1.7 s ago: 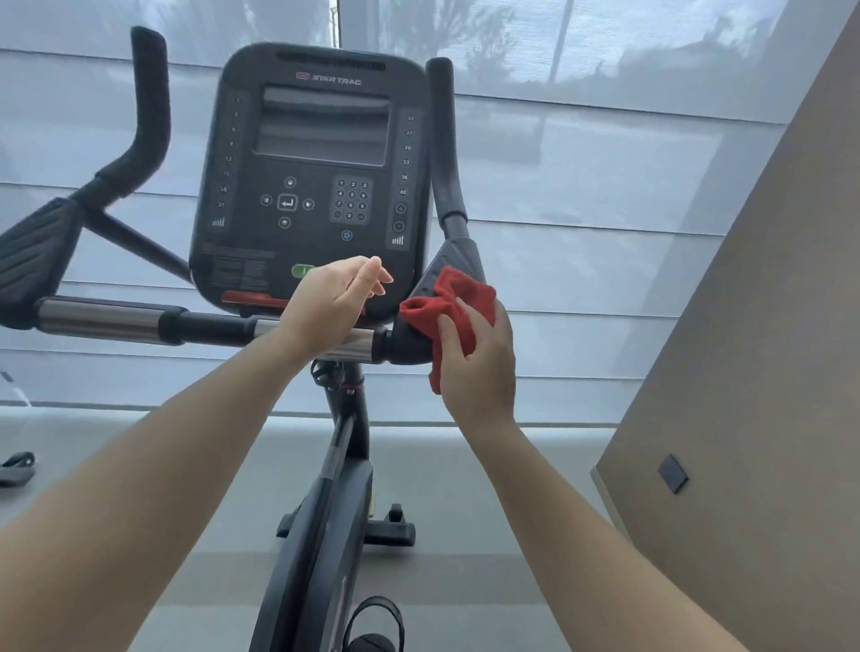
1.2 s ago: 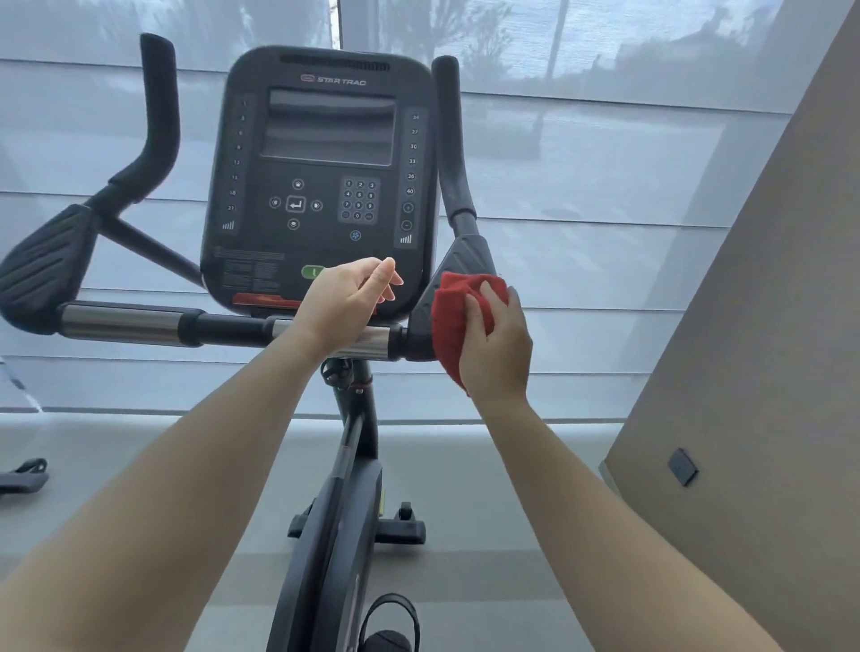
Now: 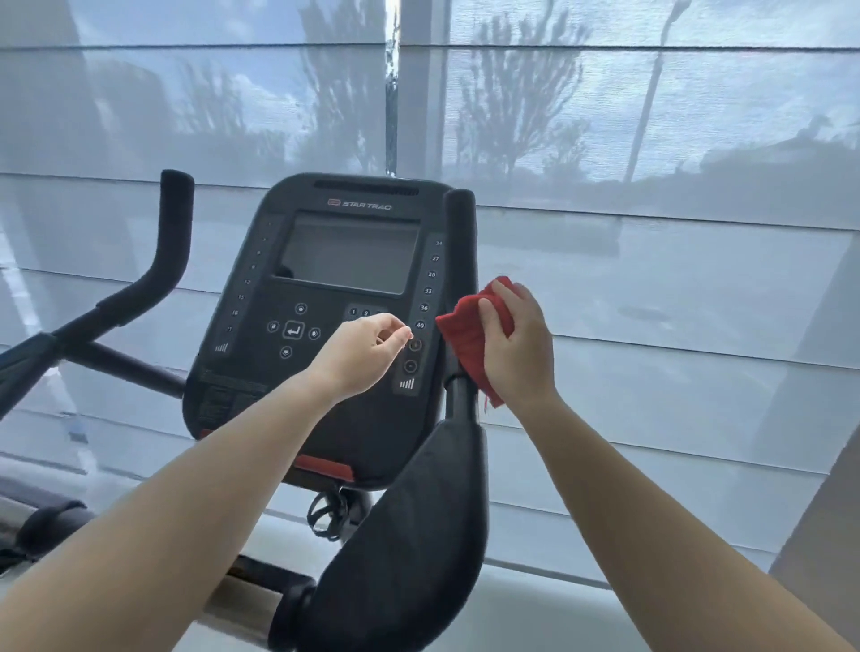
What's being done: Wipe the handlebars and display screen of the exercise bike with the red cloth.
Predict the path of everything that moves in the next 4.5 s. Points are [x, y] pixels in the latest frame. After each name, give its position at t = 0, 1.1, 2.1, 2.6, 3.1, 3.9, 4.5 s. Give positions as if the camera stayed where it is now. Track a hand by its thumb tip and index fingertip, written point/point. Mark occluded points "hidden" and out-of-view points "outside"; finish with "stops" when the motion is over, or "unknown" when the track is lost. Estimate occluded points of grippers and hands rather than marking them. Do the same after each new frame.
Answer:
red cloth: [474, 332] [453, 351] [445, 374] [451, 335] [468, 305] [456, 304] [442, 330]
left hand: [406, 330]/[411, 341] [396, 362]/[395, 328] [396, 361]/[396, 328] [395, 361]/[396, 328] [402, 348]/[402, 313] [394, 346]/[392, 311] [395, 352]/[394, 316]
right hand: [481, 302]/[485, 286] [456, 326]/[447, 309] [428, 377]/[460, 331] [451, 317]/[462, 292] [477, 271]/[476, 260] [459, 300]/[469, 271] [426, 339]/[447, 295]

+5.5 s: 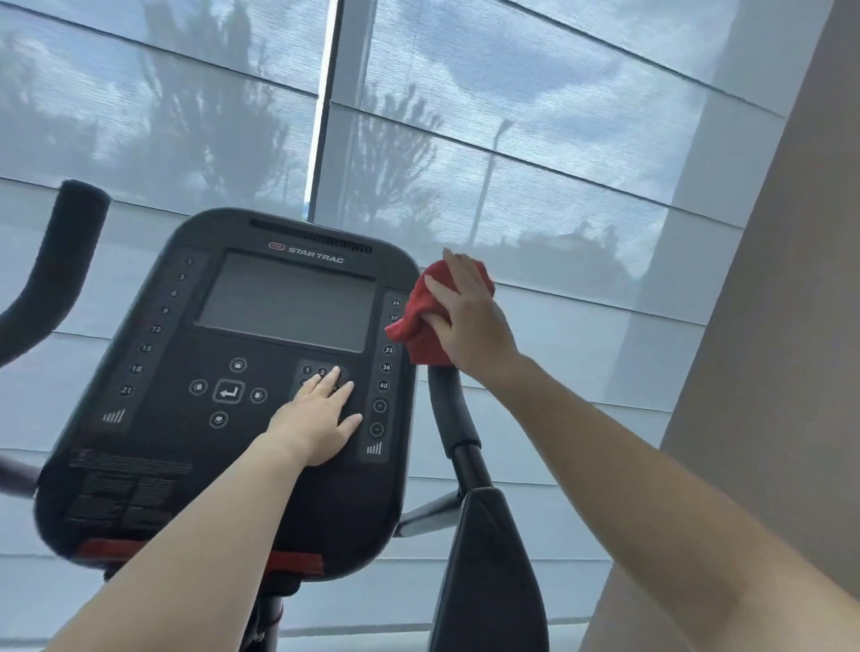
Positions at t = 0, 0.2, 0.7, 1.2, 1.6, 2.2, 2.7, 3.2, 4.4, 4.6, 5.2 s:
red cloth: [433, 312] [434, 323] [437, 323] [433, 306] [434, 312] [433, 356] [442, 416] [452, 432] [481, 438] [475, 428] [471, 398]
left hand: [358, 410]/[350, 376] [357, 410]/[350, 376] [354, 412]/[348, 377] [351, 413]/[346, 377] [351, 416]/[345, 378] [351, 418]/[345, 379] [351, 416]/[347, 378] [352, 417]/[347, 378] [504, 457]/[502, 403] [496, 434]/[483, 386] [438, 379]/[441, 357]
right hand: [427, 310]/[426, 273] [421, 332]/[424, 280] [419, 338]/[415, 315] [415, 310]/[427, 312] [424, 329]/[421, 326] [431, 390]/[425, 385] [441, 414]/[438, 436] [447, 452]/[435, 425] [500, 458]/[485, 438] [489, 436]/[476, 425] [474, 396]/[479, 366]

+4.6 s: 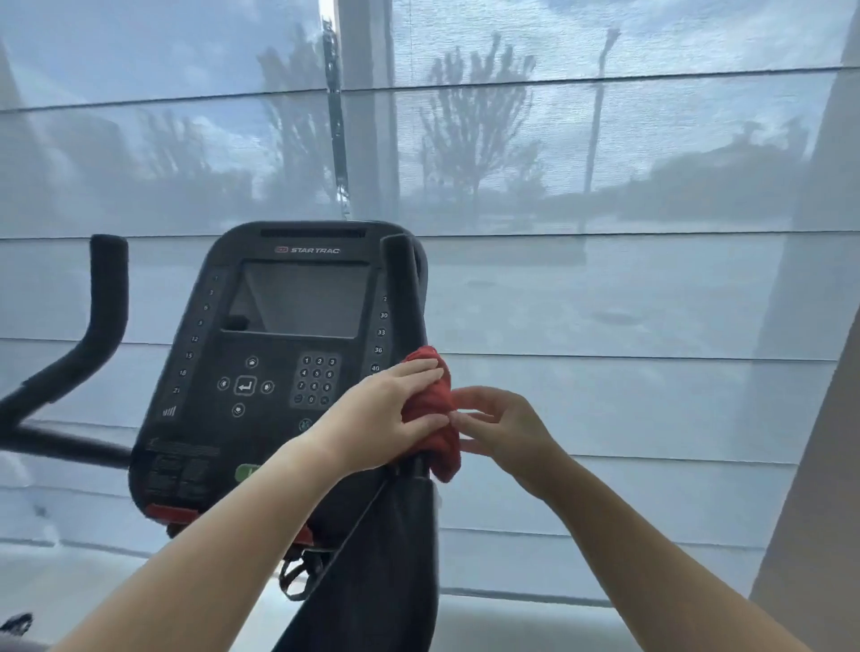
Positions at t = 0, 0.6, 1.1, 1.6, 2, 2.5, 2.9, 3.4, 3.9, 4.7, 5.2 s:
red cloth: [431, 407] [419, 376] [406, 291] [413, 349] [408, 299] [405, 318] [400, 288] [416, 362] [454, 335] [442, 401] [493, 362]
left hand: [447, 413]/[444, 361] [382, 359]/[387, 336] [347, 326]/[342, 326] [330, 382]/[320, 375] [329, 381]/[322, 372] [345, 370]/[338, 360] [343, 368]/[337, 359] [358, 368]/[350, 359] [339, 357]/[340, 356] [347, 390]/[352, 383] [365, 352]/[374, 351]
right hand: [449, 416]/[440, 403] [421, 374]/[430, 340] [407, 283]/[404, 254] [427, 354]/[410, 344] [399, 273]/[398, 234] [394, 290]/[409, 242] [389, 270]/[409, 216] [404, 331]/[403, 302] [459, 318]/[460, 288] [453, 378]/[444, 385] [505, 334]/[493, 343]

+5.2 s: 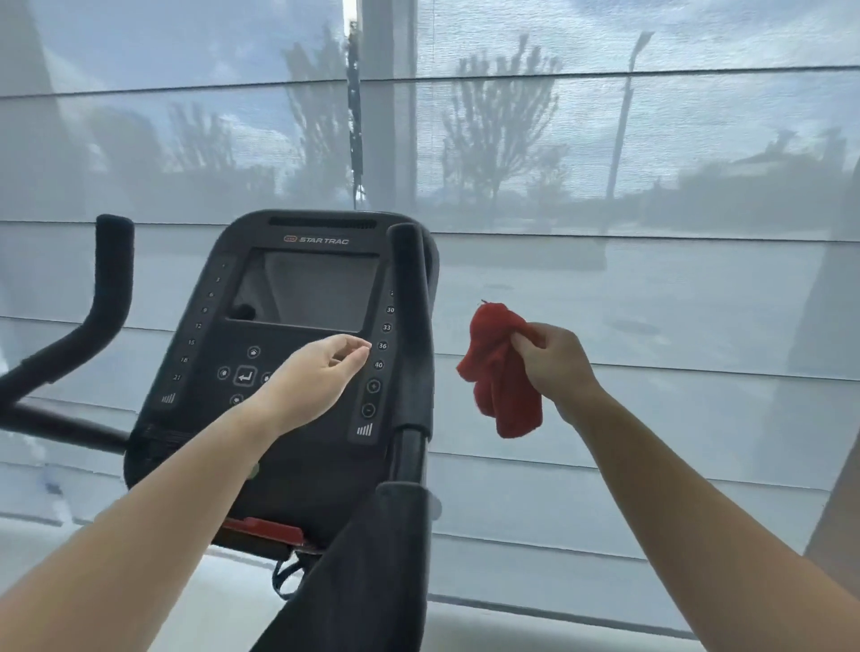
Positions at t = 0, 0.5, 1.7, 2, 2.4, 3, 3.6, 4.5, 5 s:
red cloth: [501, 366] [446, 295] [411, 302] [414, 302] [407, 296] [417, 365] [426, 375] [417, 369] [415, 409]
left hand: [364, 348]/[375, 347] [346, 329]/[335, 331] [343, 372]/[342, 369] [345, 370]/[344, 370] [343, 365]/[342, 366] [325, 355]/[325, 359] [323, 358]/[333, 365] [340, 355]/[341, 363] [330, 352]/[336, 365]
right hand: [515, 335]/[502, 345] [439, 256]/[432, 265] [408, 297]/[417, 241] [412, 282]/[414, 248] [407, 281]/[404, 263] [415, 352]/[414, 329] [429, 361]/[427, 326] [417, 358]/[429, 309] [421, 391]/[433, 348]

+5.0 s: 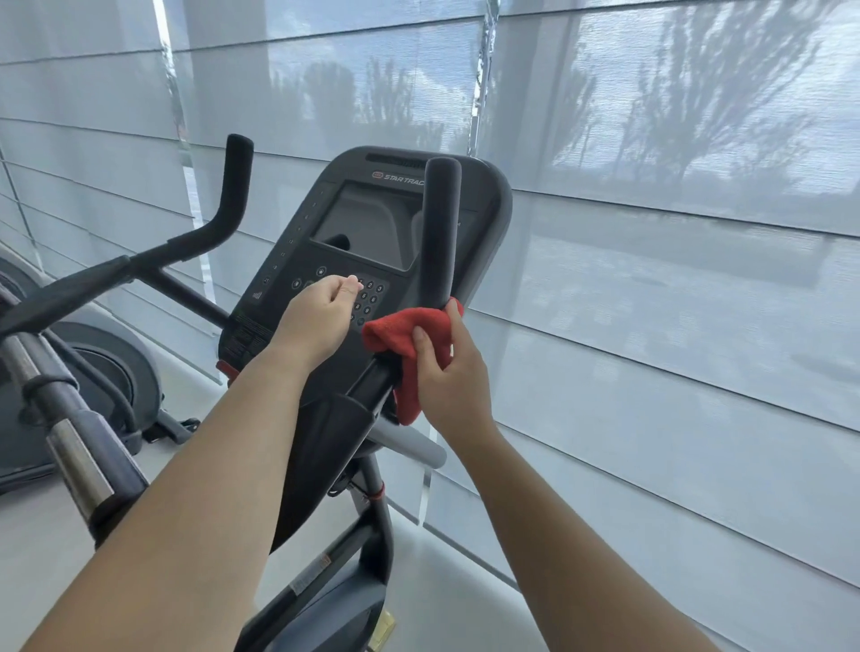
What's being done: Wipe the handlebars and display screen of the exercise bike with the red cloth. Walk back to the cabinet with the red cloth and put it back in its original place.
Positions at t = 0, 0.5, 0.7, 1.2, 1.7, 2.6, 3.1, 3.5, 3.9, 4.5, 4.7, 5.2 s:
red cloth: [410, 345] [408, 337] [407, 358] [417, 324] [394, 398] outside hidden hidden hidden hidden hidden hidden
left hand: [351, 275]/[362, 291] [352, 283]/[365, 295] [365, 283]/[377, 298] [353, 286]/[366, 302] [379, 276]/[394, 285] [584, 638]/[616, 609] unknown
right hand: [416, 329]/[448, 294] [411, 312]/[450, 280] [411, 340]/[442, 308] [425, 302]/[447, 274] [404, 385]/[406, 358] outside unknown

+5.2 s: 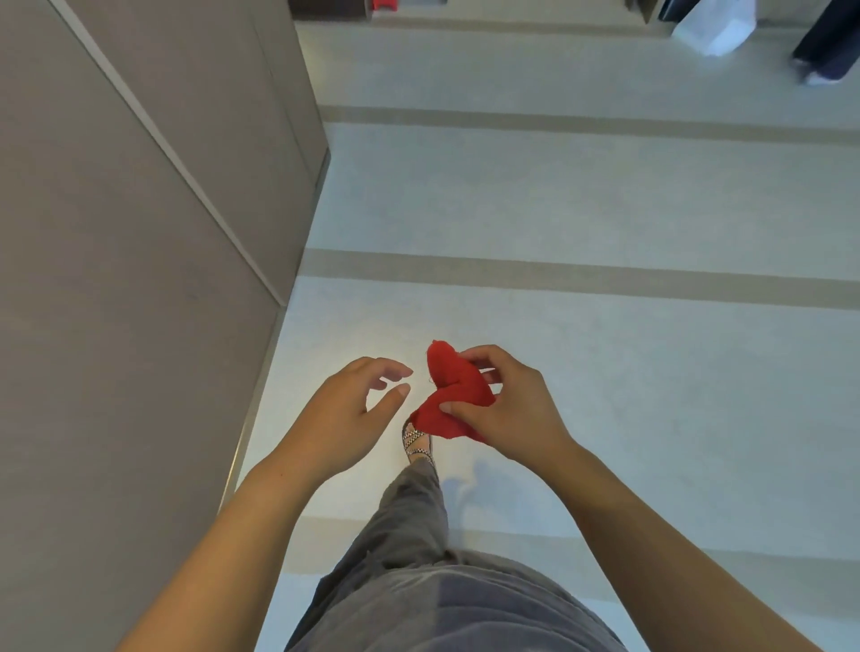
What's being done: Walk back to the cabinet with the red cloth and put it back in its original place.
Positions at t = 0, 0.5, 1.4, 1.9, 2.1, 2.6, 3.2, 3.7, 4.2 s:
red cloth: [454, 394] [473, 163] outside outside outside outside outside outside outside
left hand: [407, 382]/[418, 371] [446, 151]/[454, 151] outside outside outside outside outside outside outside
right hand: [438, 406]/[454, 356] [465, 179]/[472, 145] outside outside outside outside outside outside outside

